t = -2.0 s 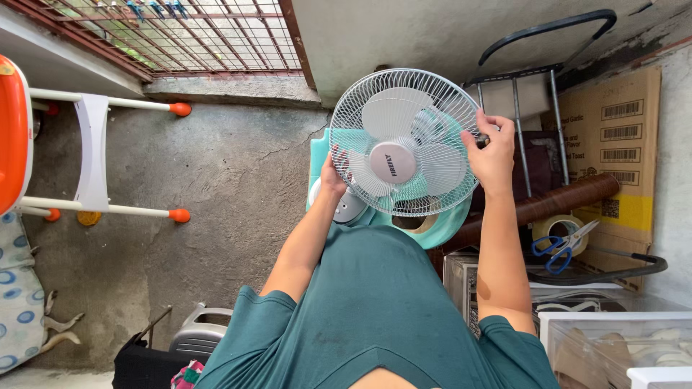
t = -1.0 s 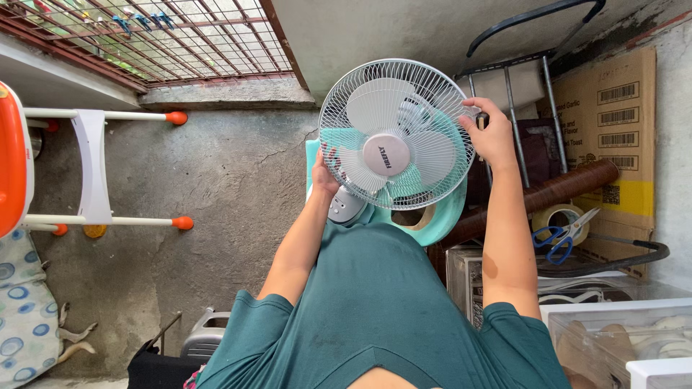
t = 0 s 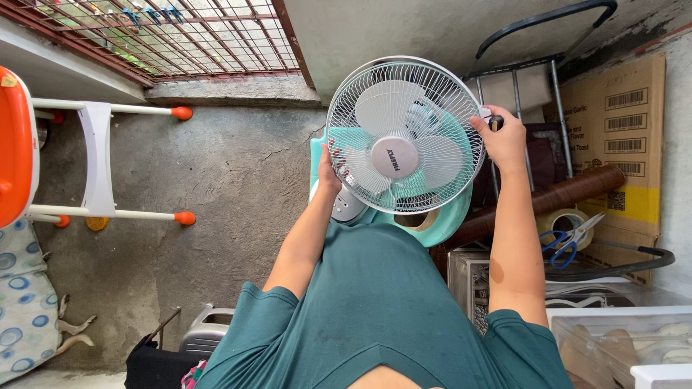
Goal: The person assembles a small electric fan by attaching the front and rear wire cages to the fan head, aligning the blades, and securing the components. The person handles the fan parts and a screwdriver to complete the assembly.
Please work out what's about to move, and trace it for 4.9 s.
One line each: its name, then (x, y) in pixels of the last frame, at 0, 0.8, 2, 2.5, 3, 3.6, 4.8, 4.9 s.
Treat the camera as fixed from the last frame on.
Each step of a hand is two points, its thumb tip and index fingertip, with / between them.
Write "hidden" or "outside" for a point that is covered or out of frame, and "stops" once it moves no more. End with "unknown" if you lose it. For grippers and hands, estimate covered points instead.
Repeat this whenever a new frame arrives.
black and yellow handled screwdriver: (495, 123) (495, 121) (483, 133) (480, 126) (482, 111) (489, 111) (504, 130) (505, 130)
left hand: (323, 145)/(338, 141) (318, 142)/(331, 144) (338, 147)/(324, 134) (337, 146)/(325, 134) (340, 146)/(323, 133) (339, 143)/(324, 131) stops
right hand: (469, 118)/(484, 109) (472, 111)/(481, 108) (450, 153)/(466, 100) (450, 134)/(464, 97) (445, 128)/(472, 89) (451, 126)/(472, 96) (481, 147)/(482, 106) (480, 145)/(484, 103)

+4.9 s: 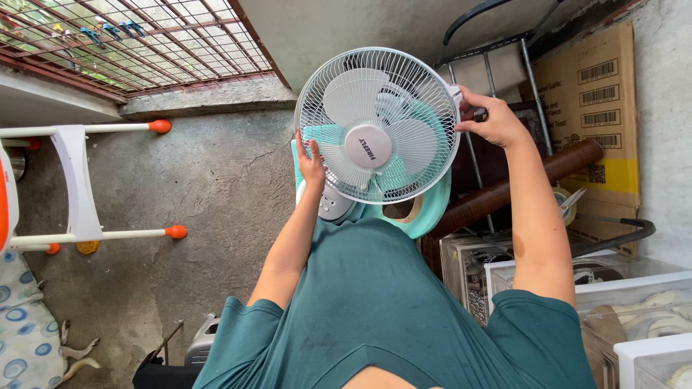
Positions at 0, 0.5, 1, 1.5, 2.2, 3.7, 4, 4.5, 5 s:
white electric fan with wire cage: (374, 133) (373, 132) (371, 132) (372, 133) (369, 135) (367, 153) (361, 175) (355, 185) (353, 190)
black and yellow handled screwdriver: (478, 113) (477, 115) (474, 116) (475, 117) (467, 119) (457, 143) (442, 179) (428, 197) (431, 204)
left hand: (313, 141)/(298, 131) (310, 141)/(296, 133) (309, 142)/(290, 135) (307, 142)/(302, 138) (293, 142)/(298, 136) (285, 156)/(297, 151) (287, 167)/(299, 162) (288, 165)/(289, 161) (291, 141)/(290, 119)
right hand: (455, 131)/(455, 89) (453, 125)/(454, 96) (450, 121)/(451, 97) (452, 121)/(453, 97) (445, 119)/(447, 95) (438, 130)/(444, 120) (418, 168)/(428, 155) (415, 183)/(424, 176) (416, 189)/(427, 182)

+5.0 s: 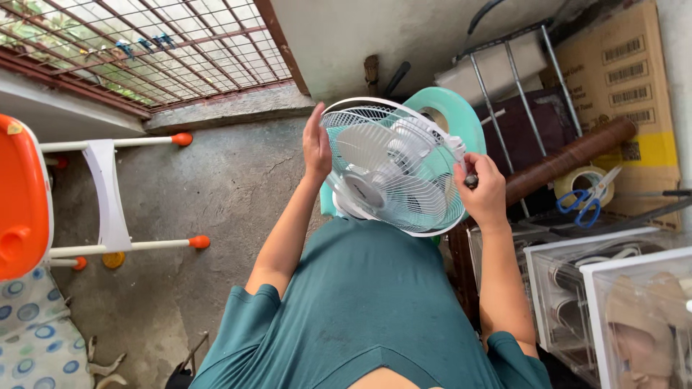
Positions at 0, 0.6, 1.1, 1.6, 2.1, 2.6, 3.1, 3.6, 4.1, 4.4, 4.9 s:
white electric fan with wire cage: (387, 173) (394, 161) (400, 156) (405, 156) (411, 151) (410, 152) (418, 153) (419, 154) (415, 152) (416, 153) (420, 154)
black and yellow handled screwdriver: (470, 180) (482, 173) (471, 175) (494, 172) (464, 172) (473, 164) (493, 158) (497, 160) (497, 155) (501, 157) (505, 159)
left hand: (322, 129)/(320, 108) (343, 100)/(335, 90) (350, 93)/(342, 91) (358, 88)/(356, 85) (368, 84)/(362, 83) (376, 87)/(370, 84) (381, 83)/(373, 86) (381, 81)/(378, 80) (375, 88)/(372, 77) (322, 93)/(331, 84) (350, 153)/(357, 144)
right hand: (455, 166)/(465, 158) (458, 161)/(474, 149) (446, 171)/(463, 152) (475, 155)/(492, 147) (442, 172)/(481, 134) (454, 164)/(488, 137) (465, 161)/(492, 136) (467, 159)/(493, 132) (469, 154)/(499, 137) (473, 155)/(504, 138) (476, 157)/(506, 138)

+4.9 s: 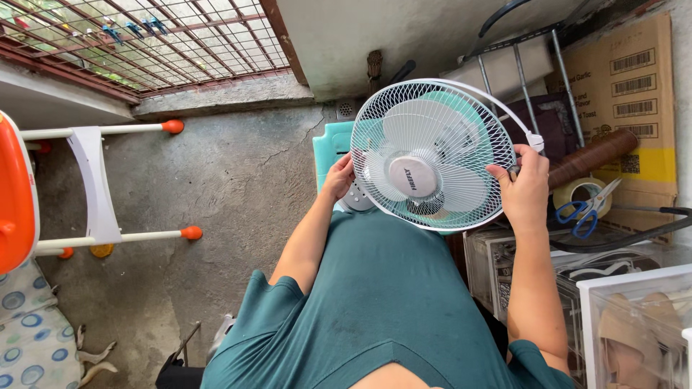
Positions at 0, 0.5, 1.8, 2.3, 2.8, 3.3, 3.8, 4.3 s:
white electric fan with wire cage: (426, 160) (429, 158) (415, 152) stops
black and yellow handled screwdriver: (514, 171) (514, 171) (526, 170) (522, 163) (525, 161) (525, 156) (527, 154) (529, 145)
left hand: (354, 155)/(361, 146) (354, 165)/(359, 156) (341, 163)/(353, 157) (338, 163)/(352, 158) (335, 162)/(355, 154) (342, 159)/(358, 153) (342, 161)/(357, 156) (341, 163)/(353, 158)
right hand: (485, 167)/(515, 149) (486, 162)/(518, 143) (498, 156)/(512, 136) (494, 152)/(506, 129) (496, 150)/(509, 121) (496, 148)/(507, 121) stops

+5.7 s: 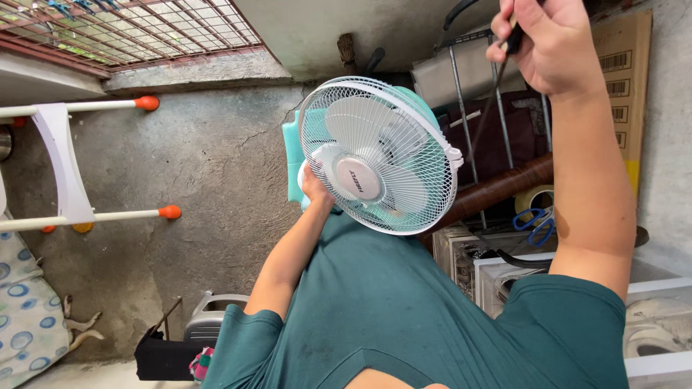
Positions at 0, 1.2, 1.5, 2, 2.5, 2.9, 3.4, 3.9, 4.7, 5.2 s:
black and yellow handled screwdriver: (501, 70) (468, 49) (455, 54) (455, 51) outside (448, 126) (447, 143) (454, 147) (451, 149) (447, 151)
right hand: outside/(514, 9) outside/(462, 9) (443, 10)/(439, 16) (442, 22)/(440, 3) outside/(523, 4) (428, 149)/(447, 124) (433, 150)/(449, 133) (433, 146)/(459, 135) (434, 152)/(452, 125) (428, 154)/(450, 127)

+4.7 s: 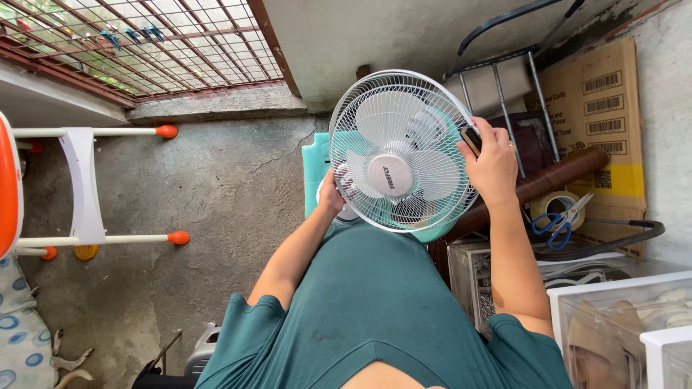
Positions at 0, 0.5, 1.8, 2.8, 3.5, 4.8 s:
white electric fan with wire cage: (400, 158) (397, 156) (469, 139) (540, 130) (551, 123) (564, 92)
black and yellow handled screwdriver: (475, 143) (469, 145) (627, 107) (671, 134) (671, 153) hidden
left hand: (331, 166)/(343, 162) (333, 162)/(347, 162) (363, 136)/(374, 140) (470, 111)/(463, 110) (501, 111)/(487, 79) (508, 84)/(476, 58)
right hand: (458, 146)/(474, 120) (451, 149)/(471, 124) (603, 103)/(600, 121) (660, 123)/(652, 136) (661, 142)/(654, 154) (586, 102)/(575, 97)

